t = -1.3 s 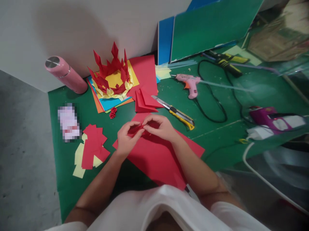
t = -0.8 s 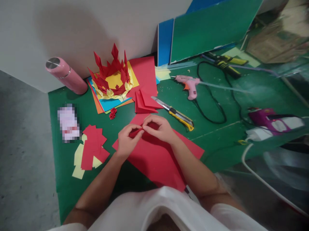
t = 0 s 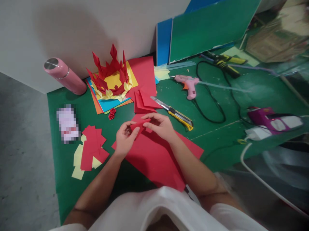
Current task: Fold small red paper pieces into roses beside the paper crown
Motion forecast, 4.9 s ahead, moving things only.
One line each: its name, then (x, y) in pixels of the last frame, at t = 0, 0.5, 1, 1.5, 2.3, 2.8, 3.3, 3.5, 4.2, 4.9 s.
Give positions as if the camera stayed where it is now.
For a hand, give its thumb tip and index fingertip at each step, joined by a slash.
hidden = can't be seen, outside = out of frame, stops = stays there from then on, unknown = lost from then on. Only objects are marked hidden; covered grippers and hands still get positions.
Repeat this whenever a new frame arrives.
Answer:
small red folded paper: (140, 126) (140, 129) (140, 130) (139, 130) (138, 129) (139, 129) (140, 128) (137, 128) (137, 128) (135, 130)
left hand: (139, 127)/(135, 125) (140, 127)/(135, 127) (139, 126)/(135, 126) (137, 125)/(133, 125) (136, 125)/(137, 123) (138, 126)/(135, 122) (138, 126)/(139, 125) (136, 125)/(136, 123) (135, 125)/(134, 123) (128, 124)/(128, 127)
right hand: (142, 124)/(141, 119) (141, 127)/(142, 120) (143, 121)/(143, 118) (144, 121)/(145, 116) (139, 125)/(139, 118) (141, 121)/(141, 123) (143, 119)/(144, 121) (137, 127)/(140, 125) (137, 125)/(143, 128) (135, 131)/(139, 131)

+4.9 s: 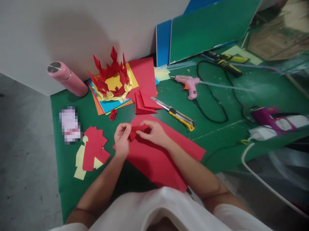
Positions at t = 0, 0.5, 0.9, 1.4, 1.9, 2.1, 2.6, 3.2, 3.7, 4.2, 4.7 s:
small red folded paper: (136, 131) (137, 131) (139, 129) (141, 130) (142, 123) (143, 127) (143, 128) (142, 127) (141, 127) (141, 126) (140, 125)
left hand: (129, 125)/(129, 128) (135, 126)/(134, 128) (137, 126)/(135, 127) (139, 128)/(139, 130) (142, 130)/(137, 124) (142, 128)/(138, 126) (140, 128)/(140, 124) (139, 127)/(137, 123) stops
right hand: (136, 131)/(139, 131) (135, 133)/(144, 137) (140, 125)/(139, 128) (142, 125)/(144, 127) (145, 119)/(148, 121) (142, 122)/(144, 123) (144, 119)/(144, 120) (142, 129)/(141, 121) (145, 126)/(140, 121) (144, 124)/(139, 120) (146, 123)/(143, 122)

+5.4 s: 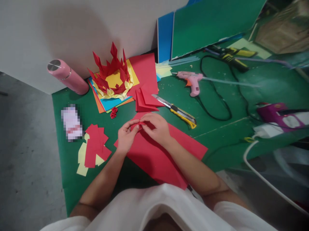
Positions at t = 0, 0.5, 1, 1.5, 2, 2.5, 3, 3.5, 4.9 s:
small red folded paper: (140, 124) (139, 125) (138, 125) (138, 125) (138, 124) (137, 124) (135, 123) (133, 123) (137, 125)
left hand: (141, 125)/(139, 121) (141, 125)/(139, 121) (140, 124)/(137, 117) (139, 123)/(137, 120) (141, 125)/(138, 120) (141, 125)/(139, 120) (138, 124)/(135, 118) (137, 123)/(133, 117) (142, 127)/(135, 120)
right hand: (142, 122)/(140, 123) (141, 123)/(139, 124) (141, 122)/(140, 122) (141, 122)/(139, 122) (141, 123)/(138, 122) (140, 124)/(137, 124) (140, 125)/(133, 123) (141, 125)/(131, 120) (140, 123)/(141, 123)

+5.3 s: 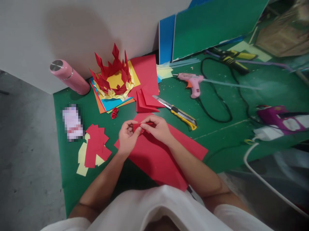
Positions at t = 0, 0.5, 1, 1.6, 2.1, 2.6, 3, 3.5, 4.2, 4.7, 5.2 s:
left hand: (142, 126)/(136, 123) (139, 126)/(132, 125) (139, 126)/(130, 126) (140, 126)/(137, 118) (140, 127)/(135, 121) (140, 126)/(135, 126) (134, 123)/(132, 120) (135, 123)/(131, 120) (136, 123)/(133, 120) (140, 125)/(136, 121) (140, 125)/(136, 120)
right hand: (141, 124)/(142, 126) (144, 118)/(139, 119) (140, 124)/(144, 127) (141, 125)/(145, 129) (140, 130)/(143, 133) (142, 122)/(146, 125) (140, 125)/(145, 120) (140, 127)/(144, 126) (139, 130)/(141, 127) (140, 127)/(142, 128) (140, 127)/(142, 127)

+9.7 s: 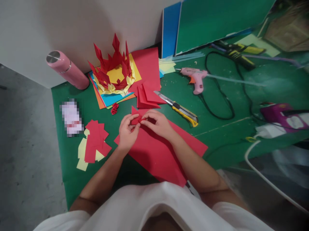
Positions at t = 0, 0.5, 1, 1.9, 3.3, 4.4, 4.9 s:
left hand: (141, 122)/(138, 115) (142, 123)/(140, 116) (142, 123)/(141, 117) (141, 124)/(142, 120) (140, 122)/(137, 117) (138, 121)/(134, 116) (143, 124)/(132, 119)
right hand: (140, 120)/(142, 122) (140, 120)/(145, 121) (140, 121)/(146, 122) (141, 121)/(145, 124) (139, 122)/(149, 127) (141, 121)/(144, 126) (142, 118)/(144, 121)

